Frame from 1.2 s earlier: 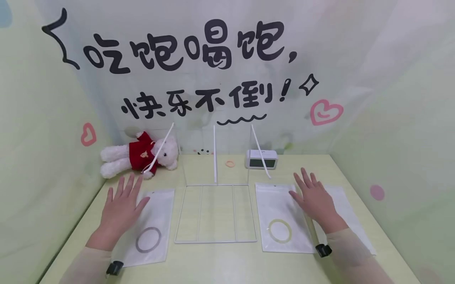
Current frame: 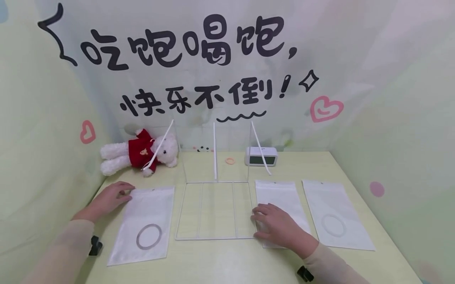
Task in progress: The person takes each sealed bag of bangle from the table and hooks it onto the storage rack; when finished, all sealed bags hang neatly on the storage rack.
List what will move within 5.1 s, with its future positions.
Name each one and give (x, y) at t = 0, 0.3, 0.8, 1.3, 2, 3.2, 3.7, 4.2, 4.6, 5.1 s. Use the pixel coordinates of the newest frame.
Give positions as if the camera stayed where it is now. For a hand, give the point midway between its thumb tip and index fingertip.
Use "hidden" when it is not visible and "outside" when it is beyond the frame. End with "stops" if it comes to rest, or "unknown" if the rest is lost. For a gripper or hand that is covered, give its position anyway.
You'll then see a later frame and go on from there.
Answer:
sealed bag with brown bangle: (144, 225) (144, 224) (145, 224) (145, 224) (145, 222) (152, 203) (145, 200) (146, 190) (147, 190) (155, 174)
left hand: (133, 195) (134, 194) (132, 194) (127, 195) (126, 191) (118, 184) (111, 169) (111, 162) (114, 158) (123, 149)

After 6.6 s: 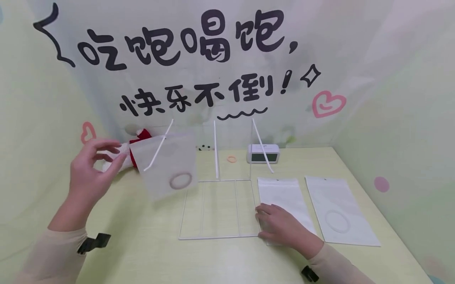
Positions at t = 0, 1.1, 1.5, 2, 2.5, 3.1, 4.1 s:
left hand: (121, 151) (179, 229) (180, 233) stops
right hand: (260, 228) (260, 227) (261, 228) (262, 227) (281, 202) (295, 182) (295, 181)

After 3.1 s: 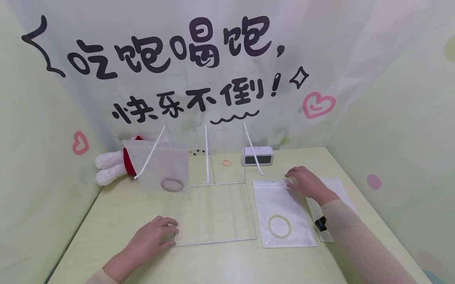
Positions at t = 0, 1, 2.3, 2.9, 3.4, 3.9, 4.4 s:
sealed bag with yellow-green bangle: (281, 212) (281, 212) (278, 210) (273, 208) (263, 205) (249, 204) (226, 203)
right hand: (288, 183) (288, 182) (292, 178) (288, 177) (279, 182) (263, 176) (237, 176)

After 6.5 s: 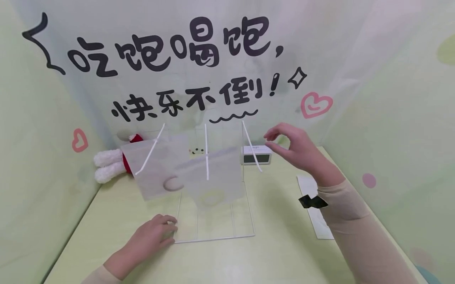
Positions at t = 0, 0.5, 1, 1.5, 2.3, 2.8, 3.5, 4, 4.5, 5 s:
sealed bag with pale white bangle: (328, 207) (328, 207) (328, 207) (328, 207) (331, 206) (328, 209) (327, 207) (326, 203) (323, 197) (312, 185)
right hand: (268, 142) (294, 157) (312, 164) (326, 173) (333, 181) (334, 181) (338, 176) (338, 172) (331, 169) (310, 168)

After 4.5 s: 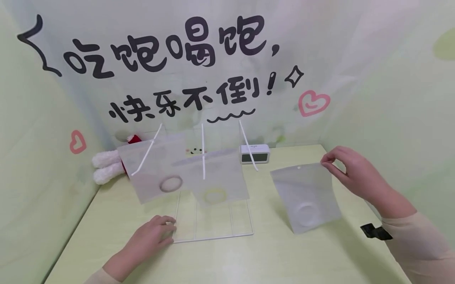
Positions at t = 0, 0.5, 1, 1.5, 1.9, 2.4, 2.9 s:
sealed bag with pale white bangle: (306, 196) (283, 188) (271, 194) (266, 192) (269, 191) (258, 176) (248, 172)
right hand: (328, 167) (305, 167) (291, 166) (290, 164) (288, 160) (280, 151) (276, 147)

